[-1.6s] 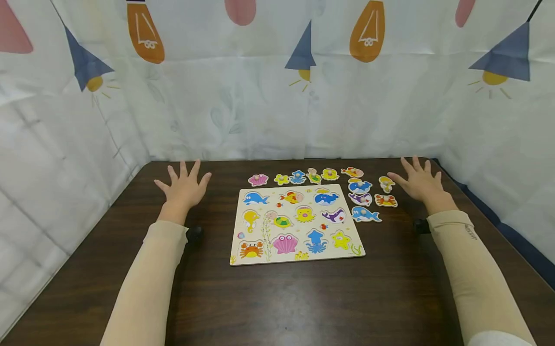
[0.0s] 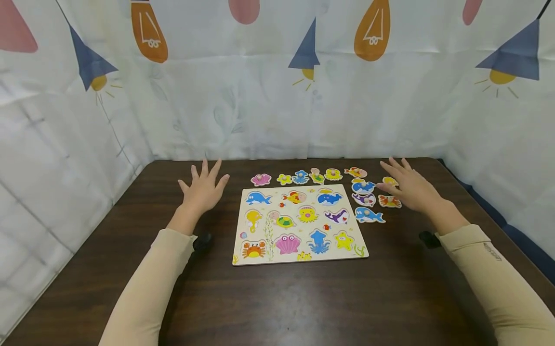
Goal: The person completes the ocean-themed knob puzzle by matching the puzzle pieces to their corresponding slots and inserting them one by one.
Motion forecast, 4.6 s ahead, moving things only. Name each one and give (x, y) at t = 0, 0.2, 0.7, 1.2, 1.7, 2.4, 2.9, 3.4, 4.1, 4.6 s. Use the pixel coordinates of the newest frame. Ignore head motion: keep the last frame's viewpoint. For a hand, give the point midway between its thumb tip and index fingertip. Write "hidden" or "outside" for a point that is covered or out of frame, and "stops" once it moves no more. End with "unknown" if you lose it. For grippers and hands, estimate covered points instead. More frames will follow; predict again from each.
light blue dolphin puzzle piece: (369, 215) (369, 215) (369, 215) (369, 215) (369, 215) (369, 216) (369, 215) (371, 213) (368, 207) (352, 203)
left hand: (213, 166) (216, 168) (225, 177) (229, 186) (234, 195) unknown
right hand: (374, 174) (369, 180) (359, 193) (356, 206) (354, 212) (358, 214) (359, 215) (361, 214) (358, 207) (341, 202)

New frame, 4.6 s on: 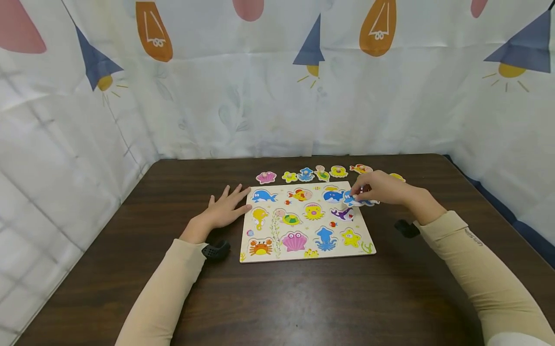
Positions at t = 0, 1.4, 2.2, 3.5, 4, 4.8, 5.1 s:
light blue dolphin puzzle piece: (358, 200) (303, 188) (282, 189) (264, 196) stops
right hand: (347, 200) (293, 189) (270, 190) (250, 196) (251, 197) (254, 194) (260, 188)

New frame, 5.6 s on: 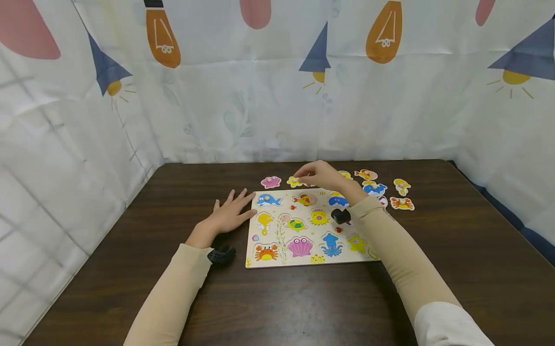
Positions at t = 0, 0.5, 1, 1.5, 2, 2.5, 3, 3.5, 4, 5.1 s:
blue whale puzzle piece with yellow spout: (375, 189) (375, 189) (375, 189) (375, 189) (375, 189) (373, 189) (376, 189) (375, 185) (369, 184) (351, 194)
right hand: (289, 179) (321, 178) (350, 177) (363, 184) (366, 185) (367, 186) (369, 188) (369, 183) (363, 183) (344, 195)

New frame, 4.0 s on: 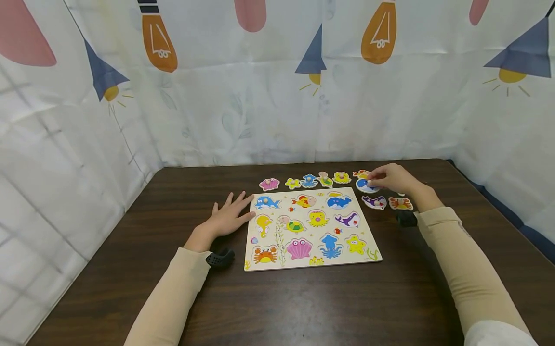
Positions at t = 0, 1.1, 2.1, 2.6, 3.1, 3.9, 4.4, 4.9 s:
blue whale puzzle piece with yellow spout: (368, 185) (349, 195) (338, 201) stops
right hand: (362, 183) (343, 196) (330, 201) (329, 201) (330, 201) (330, 200) (345, 195) (364, 199)

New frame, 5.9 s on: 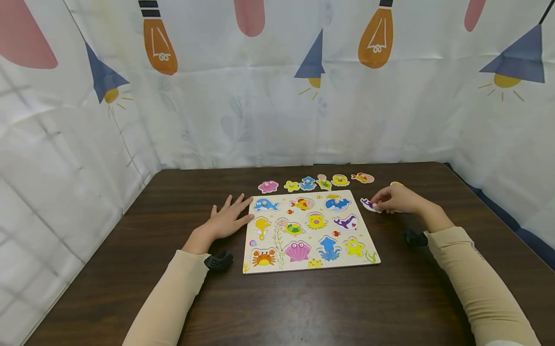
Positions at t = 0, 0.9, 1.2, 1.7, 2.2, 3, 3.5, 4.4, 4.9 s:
purple and white orca puzzle piece: (372, 205) (371, 203) (368, 203) (356, 211) (348, 220) stops
right hand: (367, 207) (366, 205) (363, 206) (352, 214) (343, 223) (342, 227) (341, 227) (340, 228) (344, 223)

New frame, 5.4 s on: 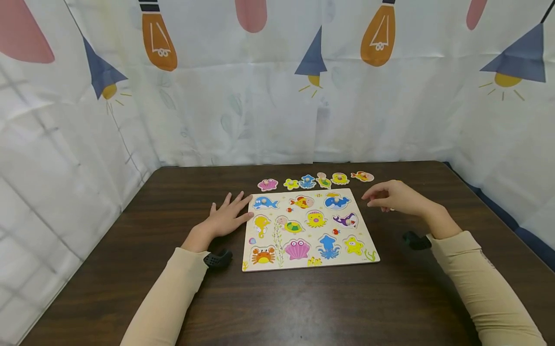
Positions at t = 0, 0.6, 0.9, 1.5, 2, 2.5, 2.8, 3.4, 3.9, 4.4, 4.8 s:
orange crab puzzle piece: (400, 204) (400, 204) (400, 204) (399, 204) (399, 205) (395, 203) (387, 202) (365, 203) (343, 209) (315, 223) (290, 240)
right hand: (360, 204) (383, 200) (391, 202) (391, 204) (391, 204) (386, 203) (377, 202) (355, 204) (333, 212) (305, 225) (279, 242)

